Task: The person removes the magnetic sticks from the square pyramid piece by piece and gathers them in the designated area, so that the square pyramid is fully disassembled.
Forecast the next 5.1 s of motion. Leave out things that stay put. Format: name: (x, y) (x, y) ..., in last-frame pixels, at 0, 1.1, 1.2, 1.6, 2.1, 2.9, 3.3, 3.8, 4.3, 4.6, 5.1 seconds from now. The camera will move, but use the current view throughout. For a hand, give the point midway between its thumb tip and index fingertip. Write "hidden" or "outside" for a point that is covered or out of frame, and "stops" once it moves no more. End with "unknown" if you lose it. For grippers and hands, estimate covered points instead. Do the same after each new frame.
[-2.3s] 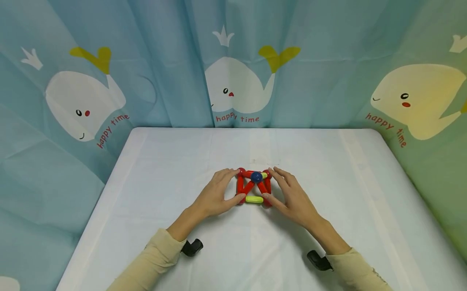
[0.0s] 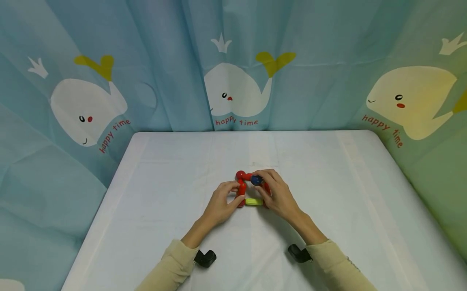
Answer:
blue magnetic ball: (257, 180) (262, 183) (261, 183) (260, 185) (258, 187) (261, 182) (262, 178) (263, 180) (261, 180) (261, 181) (268, 178)
red magnetic stick: (247, 177) (252, 180) (252, 180) (251, 181) (250, 181) (253, 179) (255, 182) (256, 182) (254, 182) stops
yellow-green magnetic stick: hidden (255, 190) (255, 190) (254, 193) (255, 193) (256, 193) (265, 199) (265, 200) (261, 198) stops
red magnetic stick: (266, 188) hidden hidden hidden hidden (261, 205) (265, 210) stops
square magnetic frame of sticks and red balls: (254, 189) (256, 194) (255, 194) (255, 195) (254, 195) (255, 197) (261, 204) (260, 204) (259, 204) stops
left hand: (252, 193) (256, 198) (261, 203) (271, 205) (269, 202) (269, 206) (274, 212) (272, 206) (266, 181) (268, 184) (264, 182)
right hand: (263, 182) (268, 185) (268, 185) (267, 187) (264, 189) (268, 183) (269, 179) (270, 180) (269, 180) (268, 182) (276, 179)

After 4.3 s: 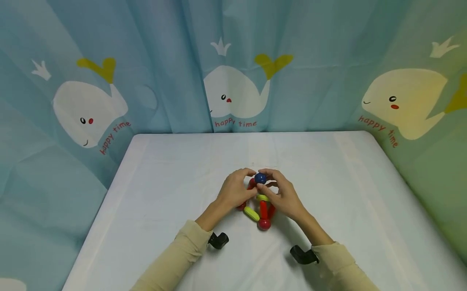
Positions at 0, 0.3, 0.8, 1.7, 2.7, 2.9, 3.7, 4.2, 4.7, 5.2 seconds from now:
blue magnetic ball: (260, 179) (260, 180) (267, 177) (305, 170) (327, 164) stops
red magnetic stick: hidden hidden hidden hidden hidden hidden (233, 196) (240, 198) (242, 203) (240, 205)
red magnetic stick: (263, 210) (263, 210) (263, 210) (263, 210) (263, 210) (263, 210) (263, 210) (273, 201) (278, 197) hidden
left hand: (265, 181) (267, 183) (263, 182) (257, 181) (257, 182) (256, 182) (245, 196) (253, 198) (249, 203) (247, 206)
right hand: (268, 180) (267, 181) (275, 178) (313, 171) (337, 162) (334, 161) (280, 201) (256, 214) stops

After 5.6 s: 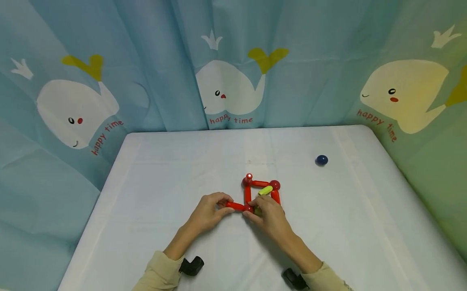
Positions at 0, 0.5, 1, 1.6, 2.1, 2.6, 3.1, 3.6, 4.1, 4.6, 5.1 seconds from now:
red magnetic stick: (235, 206) (236, 208) (223, 197) (202, 170) (197, 164) (199, 171) stops
red magnetic stick: (249, 178) (249, 178) (249, 178) (249, 178) (249, 178) (249, 178) (248, 179) (242, 188) (233, 190) (236, 199) (239, 203)
square magnetic frame of sticks and red balls: (262, 197) (262, 197) (262, 197) (262, 197) (262, 197) (262, 197) (261, 198) (261, 202) (264, 204) (271, 203) (274, 197)
left hand: (242, 207) (242, 211) (229, 201) (210, 171) (206, 165) (205, 164) (231, 172) (257, 188) (245, 191) (244, 202) (248, 206)
right hand: (256, 212) (256, 213) (255, 212) (256, 212) (256, 212) (256, 212) (257, 214) (261, 222) (268, 225) (280, 225) (273, 207)

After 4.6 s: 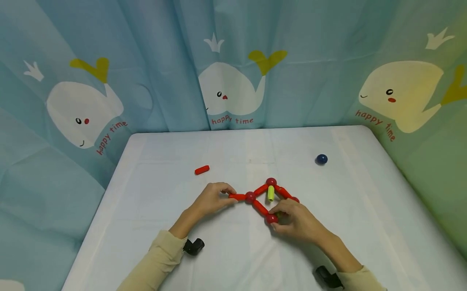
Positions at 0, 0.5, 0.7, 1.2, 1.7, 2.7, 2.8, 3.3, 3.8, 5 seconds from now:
red magnetic stick: (237, 196) (241, 200) (242, 201) (242, 198) (238, 191) (203, 178) stops
red magnetic stick: hidden (283, 183) (285, 183) (283, 183) (283, 183) (283, 183) (283, 183) (283, 183) (283, 183) (272, 181)
left hand: (245, 200) (249, 204) (251, 204) (249, 199) (247, 194) (211, 180) (210, 178) (209, 176) (209, 173) (273, 195)
right hand: (281, 221) (274, 204) (265, 201) (262, 202) (262, 203) (262, 202) (262, 202) (262, 202) (262, 202) (263, 218)

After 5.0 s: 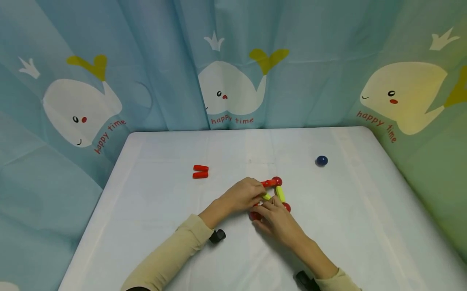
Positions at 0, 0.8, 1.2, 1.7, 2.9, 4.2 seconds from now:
yellow-green magnetic stick: (266, 196) (259, 191) (244, 191) (242, 193) (244, 199) (219, 188)
red magnetic stick: (271, 183) (272, 183) (271, 183) (271, 184) (273, 186) (283, 184)
square magnetic frame of sticks and red balls: (268, 199) (268, 199) (271, 199) (273, 200) (277, 201) (284, 198)
left hand: (273, 197) (269, 191) (254, 191) (251, 194) (252, 201) (227, 190)
right hand: (263, 219) (264, 218) (269, 221) (275, 224) (265, 200) (273, 196)

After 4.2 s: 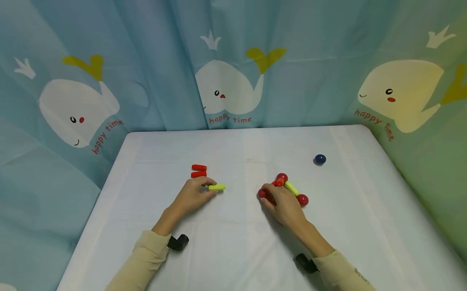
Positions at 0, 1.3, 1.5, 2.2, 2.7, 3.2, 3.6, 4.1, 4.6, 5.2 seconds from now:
yellow-green magnetic stick: (217, 188) (198, 182) stops
red magnetic stick: (280, 183) (280, 183) (280, 183) (267, 185) (257, 190) (256, 196) (246, 191) (241, 194) (244, 195) (244, 196)
square magnetic frame of sticks and red balls: (282, 197) (283, 197) (283, 197) (273, 199) (267, 200) (267, 203) (269, 204) (273, 206) (278, 207) (278, 207)
left hand: (225, 190) (205, 184) (206, 182) (236, 192) (260, 198) (269, 199) (258, 194) (247, 194) (250, 197) (249, 199)
right hand: (271, 195) (271, 196) (271, 196) (260, 206) (261, 216) (263, 223) (269, 227) (275, 228) (267, 202) (263, 200)

